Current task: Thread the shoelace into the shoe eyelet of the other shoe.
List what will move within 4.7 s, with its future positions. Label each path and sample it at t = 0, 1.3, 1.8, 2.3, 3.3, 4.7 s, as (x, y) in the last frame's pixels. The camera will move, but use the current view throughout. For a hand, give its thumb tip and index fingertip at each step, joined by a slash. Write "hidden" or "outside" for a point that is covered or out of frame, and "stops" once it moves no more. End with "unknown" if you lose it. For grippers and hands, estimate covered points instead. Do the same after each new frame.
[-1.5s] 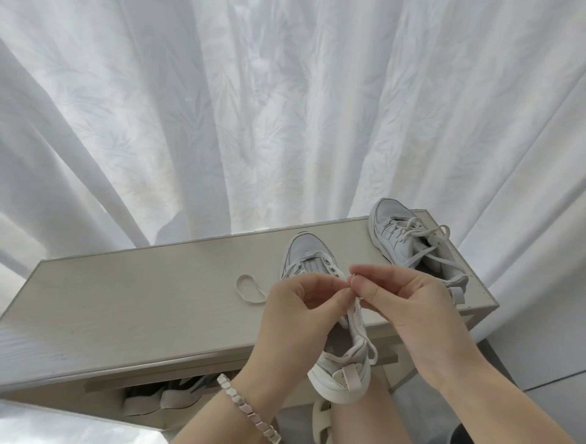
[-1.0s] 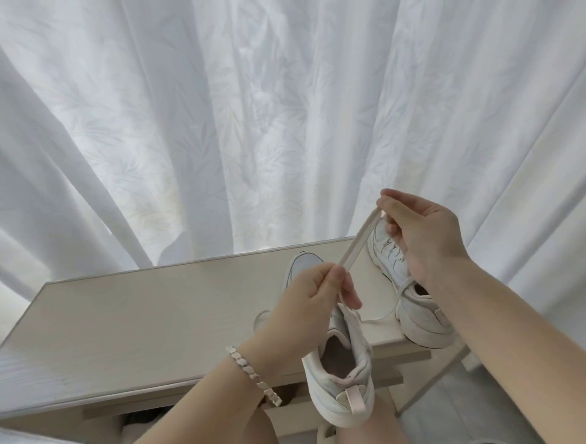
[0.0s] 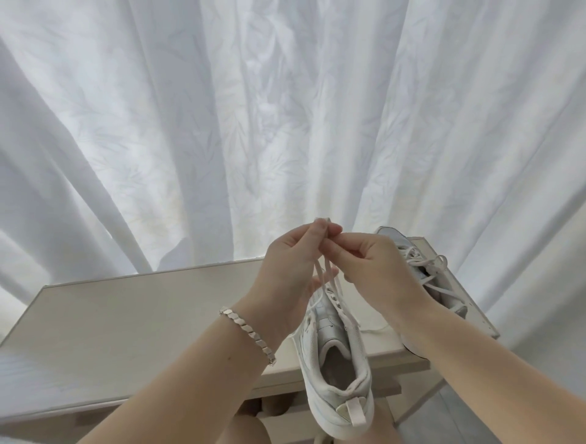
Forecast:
white sneaker: (331, 341) (331, 341) (331, 341) (328, 343) (327, 349) (318, 353)
white shoelace: (326, 265) (322, 251) (329, 249) (331, 252) (332, 253) (304, 296)
left hand: (327, 220)/(342, 233) (295, 189)/(310, 197) (298, 194)/(311, 198) (347, 297)/(334, 274) (329, 275)/(332, 280) (289, 273)/(274, 254)
right hand: (321, 236)/(312, 251) (333, 261)/(332, 291) (345, 282)/(341, 294) (336, 214)/(328, 222) (328, 212)/(320, 220) (336, 280)/(338, 277)

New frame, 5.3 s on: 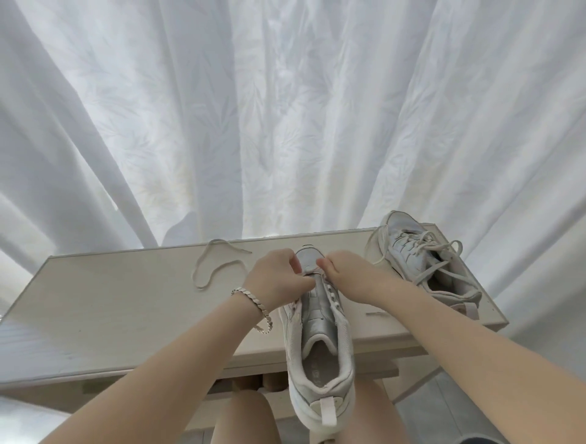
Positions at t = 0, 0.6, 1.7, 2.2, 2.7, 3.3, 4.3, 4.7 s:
white sneaker: (317, 332) (317, 329) (326, 333) (326, 333) (326, 333) (324, 331) (331, 333) (332, 336)
white shoelace: (309, 273) (335, 267) (344, 238) (368, 253) (358, 241) (332, 270) (333, 292) (335, 295)
left hand: (307, 277)/(301, 273) (302, 268)/(300, 276) (292, 223)/(284, 232) (396, 244)/(406, 239) (359, 222)/(365, 233) (338, 308)/(334, 276) (338, 344)/(344, 303) (337, 347)/(345, 306)
right hand: (316, 253)/(332, 275) (372, 253)/(387, 279) (462, 248)/(428, 271) (381, 212)/(369, 227) (355, 252)/(348, 263) (358, 265)/(355, 255) (346, 290)/(347, 288) (345, 296)/(344, 294)

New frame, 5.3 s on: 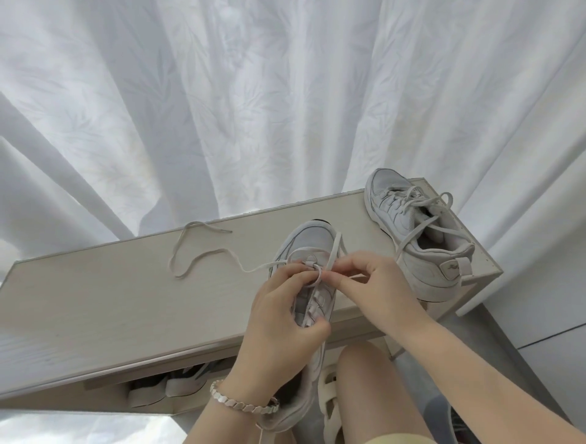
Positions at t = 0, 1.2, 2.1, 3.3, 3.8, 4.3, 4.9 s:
white sneaker: (309, 313) (304, 323) (311, 310) (298, 310) (280, 324) (315, 314) (319, 314)
white shoelace: (313, 268) (306, 259) (334, 233) (296, 253) (315, 273) (303, 255) (309, 257)
left hand: (322, 315)/(333, 273) (312, 281)/(317, 267) (313, 277)/(316, 253) (282, 250)/(284, 255) (294, 258)/(290, 262) (300, 255)/(298, 254) (292, 249)/(294, 253)
right hand: (317, 273)/(318, 271) (323, 247)/(316, 251) (349, 210)/(343, 237) (309, 246)/(317, 265) (358, 266)/(352, 287) (326, 238)/(324, 237) (356, 258)/(365, 275)

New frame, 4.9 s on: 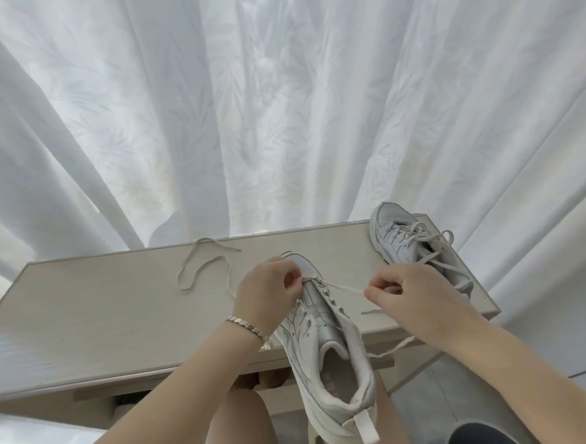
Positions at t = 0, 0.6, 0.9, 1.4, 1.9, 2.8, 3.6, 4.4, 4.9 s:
white shoelace: (316, 281) (305, 279) (304, 277) (300, 278) (302, 278) (295, 281) stops
left hand: (299, 272)/(301, 276) (300, 274)/(303, 278) (298, 272)/(299, 275) (283, 265)/(285, 265) (270, 280)/(286, 280) (288, 272)/(282, 289) (291, 283)/(291, 286) (289, 280)/(285, 285) (287, 271)/(290, 276)
right hand: (361, 285)/(369, 303) (304, 275)/(309, 279) (304, 274)/(310, 277) (301, 295)/(306, 273) (314, 292)/(314, 278) (296, 282)/(294, 276) (301, 269)/(304, 273) (301, 268)/(300, 270) (301, 272)/(301, 268)

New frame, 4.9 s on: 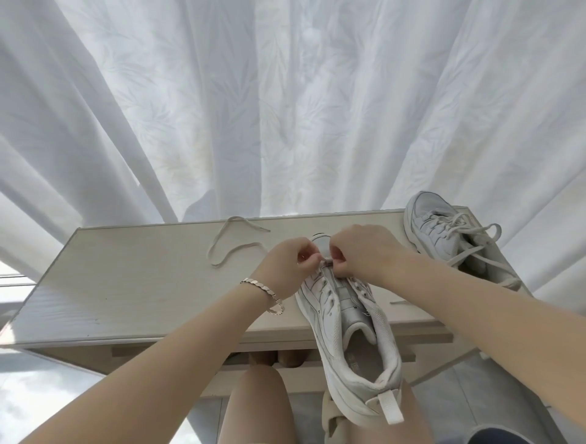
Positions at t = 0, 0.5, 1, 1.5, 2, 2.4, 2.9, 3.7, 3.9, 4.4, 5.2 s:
white sneaker: (349, 321) (350, 323) (351, 321) (351, 320) (355, 303) (355, 303) (355, 303) (355, 303) (355, 303) (351, 312) (357, 319)
white shoelace: (326, 263) (329, 262) (326, 264) (316, 262) (302, 244) (317, 241) (367, 239) (330, 229) (323, 238) (302, 248) (296, 253)
left hand: (318, 254)/(320, 259) (325, 255)/(323, 260) (316, 260)/(309, 264) (311, 251)/(301, 275) (301, 242)/(315, 246) (321, 220)/(327, 228) (295, 211)/(305, 221) (310, 297)/(315, 307) (305, 277)/(307, 286) (289, 240)/(285, 240) (324, 268)/(323, 268)
right hand: (332, 256)/(331, 253) (333, 262)/(332, 267) (326, 259)/(333, 263) (342, 268)/(351, 264) (308, 256)/(301, 264) (308, 242)/(293, 271) (379, 229)/(351, 246) (345, 155)/(335, 164) (327, 173)/(327, 197) (336, 276)/(337, 249) (350, 303)/(340, 288)

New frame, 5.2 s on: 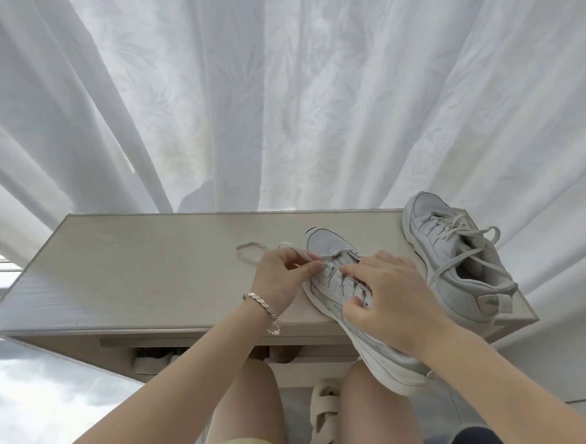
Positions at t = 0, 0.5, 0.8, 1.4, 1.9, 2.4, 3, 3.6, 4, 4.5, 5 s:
white sneaker: (359, 316) (363, 312) (363, 310) (371, 308) (382, 303) (377, 301) (387, 296) (385, 303) (380, 304) (381, 304) (361, 302)
white shoelace: (295, 248) (302, 239) (305, 243) (264, 247) (271, 245) (352, 253) (417, 245) (340, 244) (370, 237) (357, 256) (349, 247)
left hand: (322, 264)/(322, 264) (317, 266)/(326, 262) (324, 266)/(326, 261) (336, 275)/(342, 269) (340, 255)/(346, 252) (342, 253)/(345, 250) (372, 283)/(358, 254) (366, 281)/(359, 251) (351, 277)/(344, 265) (354, 269)/(343, 270) (328, 255)/(326, 249)
right hand: (348, 300)/(337, 285) (348, 301)/(335, 279) (350, 300)/(337, 284) (347, 296)/(329, 275) (345, 288)/(323, 268) (340, 243)/(332, 249) (483, 161)/(468, 186) (349, 247)/(353, 252) (380, 216)/(367, 240) (356, 251)/(360, 252) (356, 238)/(360, 267)

